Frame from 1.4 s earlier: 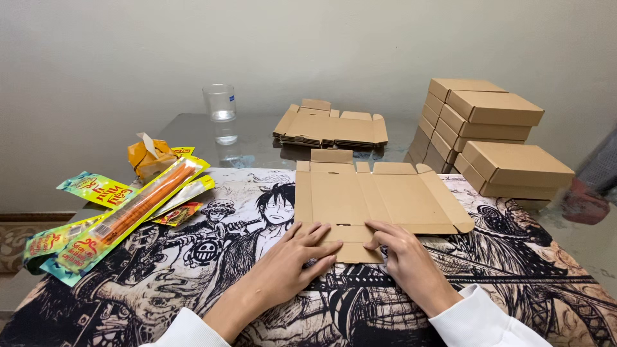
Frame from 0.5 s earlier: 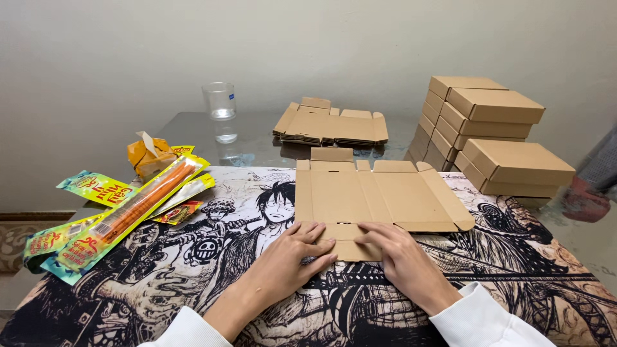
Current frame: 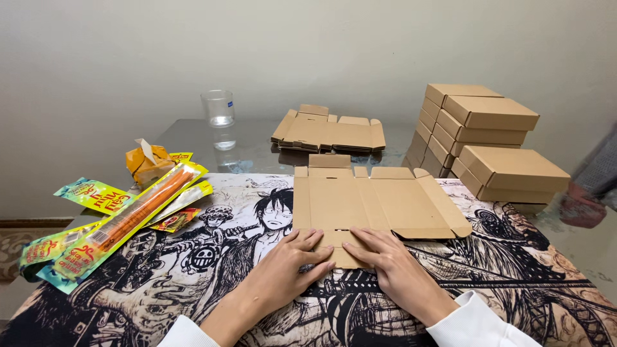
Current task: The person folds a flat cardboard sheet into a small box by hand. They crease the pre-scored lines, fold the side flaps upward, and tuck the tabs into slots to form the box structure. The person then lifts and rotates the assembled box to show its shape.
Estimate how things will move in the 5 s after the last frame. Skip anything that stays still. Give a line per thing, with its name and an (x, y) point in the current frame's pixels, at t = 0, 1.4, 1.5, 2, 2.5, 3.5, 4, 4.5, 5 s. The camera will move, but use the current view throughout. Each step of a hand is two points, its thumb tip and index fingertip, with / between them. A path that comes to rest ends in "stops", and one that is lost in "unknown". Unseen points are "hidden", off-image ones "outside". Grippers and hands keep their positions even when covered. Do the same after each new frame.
flat die-cut cardboard box blank: (369, 203) (344, 212) (344, 212) (347, 210) stops
left hand: (333, 268)/(335, 250) (295, 247)/(291, 221) (295, 248)/(292, 219) (306, 252)/(293, 250) (307, 256)/(304, 225) (322, 275)/(316, 230) (321, 270)/(316, 231) stops
right hand: (377, 261)/(343, 244) (405, 241)/(398, 219) (406, 241)/(398, 220) (416, 239)/(408, 215) (402, 232)/(392, 209) (396, 236)/(393, 218) (401, 237)/(396, 225) (403, 240)/(393, 218) (401, 248)/(393, 215)

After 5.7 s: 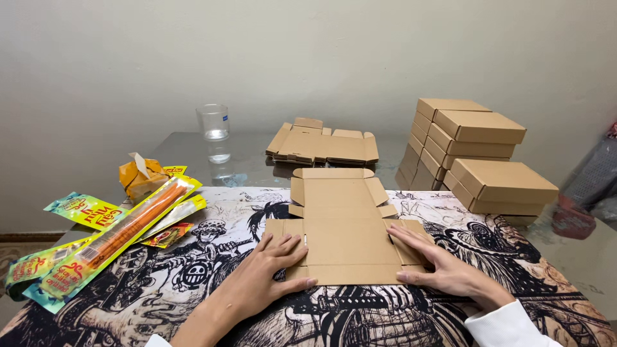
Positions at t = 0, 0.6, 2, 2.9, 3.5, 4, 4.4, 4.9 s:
left hand: (314, 285)/(310, 247) (318, 285)/(300, 283) (325, 274)/(328, 255) (310, 272)/(311, 248) (310, 274)/(311, 253) (313, 276)/(317, 251) stops
right hand: (398, 276)/(388, 228) (395, 262)/(387, 229) (398, 251)/(408, 231) (399, 247)/(404, 237) (398, 248)/(402, 241) (393, 250)/(397, 244) (377, 261)/(381, 251) (356, 272)/(384, 251)

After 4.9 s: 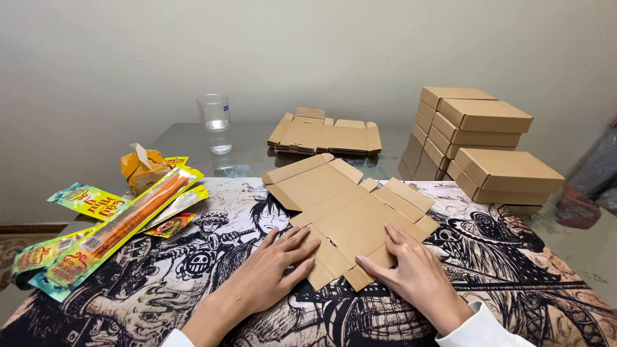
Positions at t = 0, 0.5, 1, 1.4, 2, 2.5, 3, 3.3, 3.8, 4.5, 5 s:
flat die-cut cardboard box blank: (338, 208) (339, 209) (335, 207) (324, 212) (324, 213) (320, 212) (329, 208) stops
left hand: (313, 264)/(320, 241) (313, 264)/(321, 241) (326, 274)/(319, 234) (342, 289)/(338, 255) (352, 297)/(350, 259) (349, 290)/(341, 245) (302, 247)/(299, 235) (304, 249)/(299, 225) (300, 250)/(300, 226) stops
right hand: (358, 262)/(387, 241) (356, 266)/(384, 232) (374, 277)/(387, 226) (400, 249)/(398, 224) (385, 249)/(392, 230) (383, 245)/(388, 222) (400, 238)/(403, 224) (392, 242)/(394, 230) (391, 242)/(395, 225) (386, 245)/(382, 227) (370, 251)/(364, 228)

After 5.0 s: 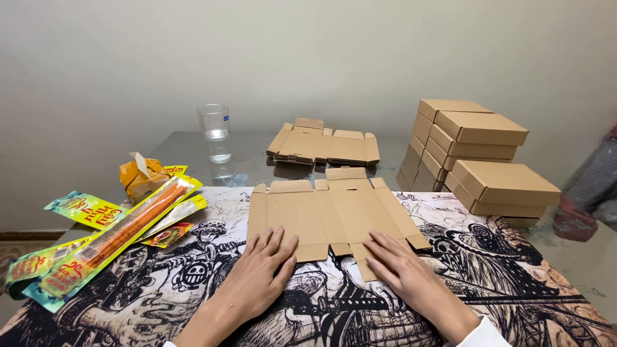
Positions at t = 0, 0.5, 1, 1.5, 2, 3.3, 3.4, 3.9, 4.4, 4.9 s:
flat die-cut cardboard box blank: (332, 217) (332, 217) (332, 216) (333, 217) (334, 216) (344, 218) (346, 217) (350, 217) (361, 219) (362, 220)
left hand: (294, 261)/(298, 237) (297, 263)/(304, 240) (296, 262)/(303, 240) (298, 265)/(307, 242) (300, 264)/(307, 242) (301, 264)/(308, 248) (302, 266)/(306, 247) (304, 266)/(308, 250) (322, 278)/(323, 251) (317, 276)/(322, 259)
right hand: (368, 263)/(362, 239) (359, 266)/(351, 244) (366, 263)/(361, 262) (366, 259)/(357, 263) (374, 255)/(366, 261) (419, 250)/(417, 257) (424, 249)/(425, 257) (414, 254)/(417, 235) (381, 268)/(373, 243) (373, 268)/(376, 249)

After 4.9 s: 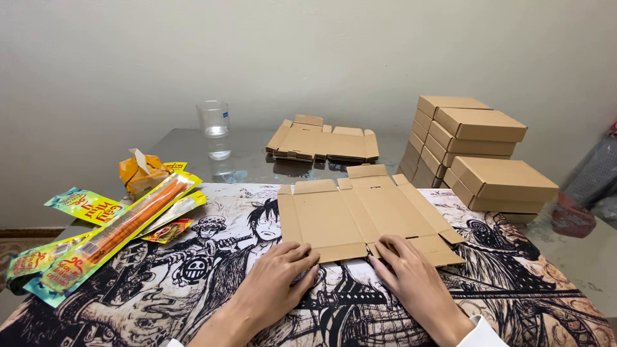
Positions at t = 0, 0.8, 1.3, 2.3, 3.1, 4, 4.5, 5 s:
flat die-cut cardboard box blank: (361, 216) (361, 216) (365, 214) (339, 217) (332, 223) (332, 225) stops
left hand: (316, 271)/(321, 255) (317, 273)/(319, 260) (319, 276)/(325, 252) (367, 330)/(364, 317) (289, 277)/(298, 241) (298, 287)/(294, 242) (313, 295)/(301, 270) (321, 284)/(315, 259)
right hand: (372, 263)/(375, 245) (354, 264)/(359, 247) (352, 268)/(353, 241) (349, 278)/(368, 240) (371, 281)/(367, 240) (384, 279)/(374, 234) (381, 270)/(374, 233) (362, 266)/(370, 232)

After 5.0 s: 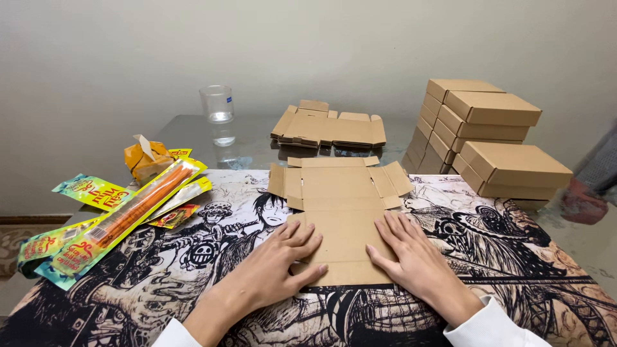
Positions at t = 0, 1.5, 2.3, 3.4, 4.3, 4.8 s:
left hand: (327, 269)/(321, 245) (303, 250)/(297, 216) (305, 248)/(297, 216) (313, 250)/(299, 217) (323, 267)/(300, 217) (324, 265)/(302, 217)
right hand: (368, 252)/(376, 219) (395, 212)/(385, 196) (373, 216)/(385, 192) (317, 207)/(329, 186) (327, 211)/(329, 189) (382, 214)/(388, 191)

